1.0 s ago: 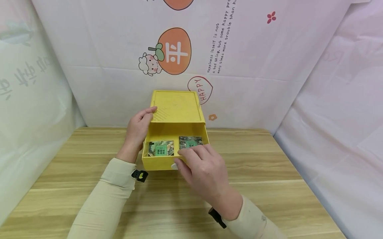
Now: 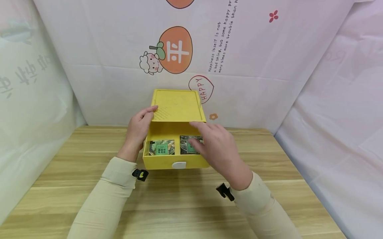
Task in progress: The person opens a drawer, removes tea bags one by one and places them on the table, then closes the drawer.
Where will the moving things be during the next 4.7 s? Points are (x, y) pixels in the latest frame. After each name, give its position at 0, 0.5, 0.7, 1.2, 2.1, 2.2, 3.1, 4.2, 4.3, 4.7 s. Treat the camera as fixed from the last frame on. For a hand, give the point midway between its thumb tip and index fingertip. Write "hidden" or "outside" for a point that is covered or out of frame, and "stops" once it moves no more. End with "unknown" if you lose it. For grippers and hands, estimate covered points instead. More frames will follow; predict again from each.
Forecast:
right hand: (193, 133) (192, 137) (191, 139) (192, 144) (195, 149) (195, 149) (197, 147) (200, 146) (201, 146) (203, 146)

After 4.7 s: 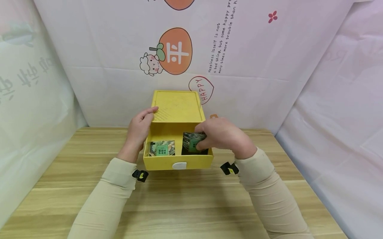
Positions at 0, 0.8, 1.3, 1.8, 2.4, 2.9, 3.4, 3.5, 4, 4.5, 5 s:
dark tea bag packet with green label: (194, 143) (194, 135) (202, 124) (213, 111) (221, 108) (222, 114) (217, 124) (216, 125) (215, 129) (214, 132) (213, 136)
right hand: (204, 146) (200, 137) (207, 124) (217, 109) (226, 105) (227, 114) (223, 124) (222, 126) (219, 130) (218, 134) (217, 139)

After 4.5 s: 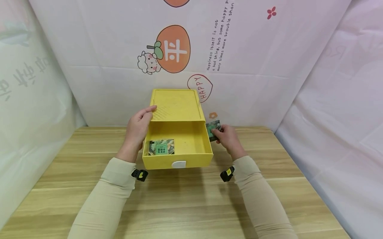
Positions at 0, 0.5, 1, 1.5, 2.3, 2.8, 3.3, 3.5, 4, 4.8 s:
dark tea bag packet with green label: (214, 130) (213, 135) (212, 138) (213, 141) stops
right hand: (217, 132) (216, 138) (217, 143) (219, 147) stops

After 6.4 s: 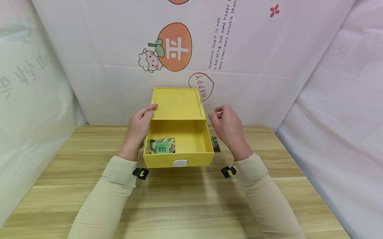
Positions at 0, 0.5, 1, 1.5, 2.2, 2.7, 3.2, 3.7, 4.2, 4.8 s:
right hand: (216, 112) (203, 114) (188, 126) (180, 137) (176, 142) (176, 146) (173, 146) (172, 145) (172, 144) (175, 136)

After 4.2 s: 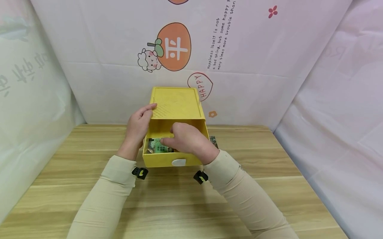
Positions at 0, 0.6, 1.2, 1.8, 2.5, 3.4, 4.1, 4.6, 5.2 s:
green and tan patterned tea bag packet: (160, 146) (160, 146) (160, 146) (160, 145) (160, 144) (162, 142) (170, 131) (182, 118) (199, 105)
right hand: (171, 144) (174, 136) (171, 136) (171, 141) (170, 142) (171, 145) (181, 133) (187, 116) (206, 104)

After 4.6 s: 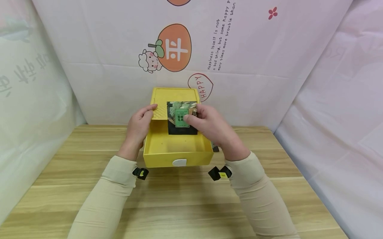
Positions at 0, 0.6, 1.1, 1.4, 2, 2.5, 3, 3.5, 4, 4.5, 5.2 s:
green and tan patterned tea bag packet: (182, 118) (199, 105) (213, 101) (219, 103) (224, 110) (225, 118) (225, 126) (226, 132) (226, 137) (228, 141) (227, 143)
right hand: (187, 116) (206, 104) (219, 99) (225, 103) (232, 114) (233, 122) (234, 128) (234, 136) (235, 140) (237, 145) (238, 150)

